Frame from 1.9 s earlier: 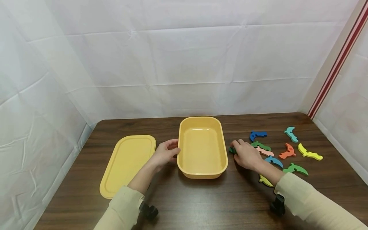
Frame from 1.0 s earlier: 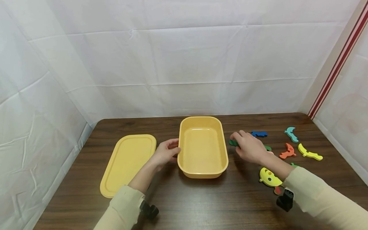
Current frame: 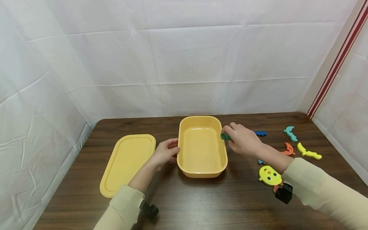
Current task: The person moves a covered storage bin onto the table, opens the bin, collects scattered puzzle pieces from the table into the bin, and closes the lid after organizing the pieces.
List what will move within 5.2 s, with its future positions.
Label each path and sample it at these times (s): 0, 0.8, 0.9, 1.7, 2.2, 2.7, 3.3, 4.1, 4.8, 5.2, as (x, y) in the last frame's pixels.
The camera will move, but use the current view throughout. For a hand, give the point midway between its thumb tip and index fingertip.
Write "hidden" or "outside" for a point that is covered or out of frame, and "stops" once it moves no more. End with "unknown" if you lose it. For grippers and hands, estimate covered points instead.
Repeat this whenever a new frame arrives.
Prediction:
dark green curved puzzle piece: (225, 137) (210, 141) (209, 142) (200, 147) (199, 152) (198, 153) (203, 164) stops
right hand: (220, 136) (205, 140) (204, 141) (196, 146) (195, 150) (194, 152) (196, 150) (214, 151) (228, 159) (234, 166)

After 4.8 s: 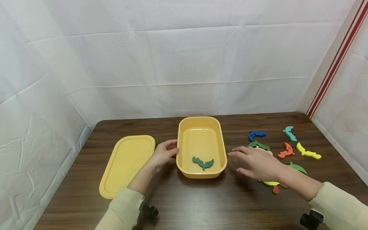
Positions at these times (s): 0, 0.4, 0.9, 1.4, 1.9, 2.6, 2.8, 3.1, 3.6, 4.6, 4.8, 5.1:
yellow face puzzle piece with red antennae: (270, 183) (270, 183) (270, 183) (267, 175) (267, 176) (267, 177) (266, 177) (265, 175) (262, 170) (256, 155) (254, 154) (250, 149)
right hand: (227, 160) (233, 167) (245, 168) (252, 172) (252, 173) (252, 174) (252, 173) (251, 172) (249, 168) (243, 154) (242, 152) (238, 147)

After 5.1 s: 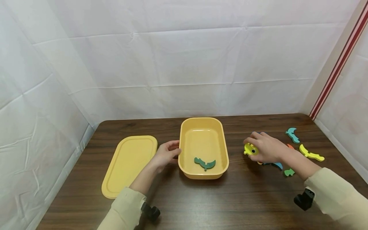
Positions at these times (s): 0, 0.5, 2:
yellow face puzzle piece with red antennae: (252, 150) (247, 144) (219, 136)
right hand: (240, 148) (235, 143) (210, 136)

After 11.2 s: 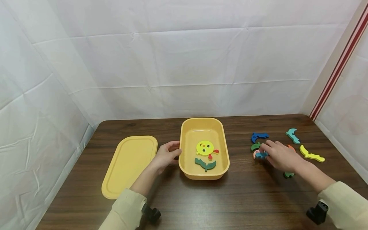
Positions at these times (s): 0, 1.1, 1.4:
medium blue curved puzzle piece: (262, 155) (258, 140) (257, 138)
right hand: (256, 154) (253, 140) (252, 138)

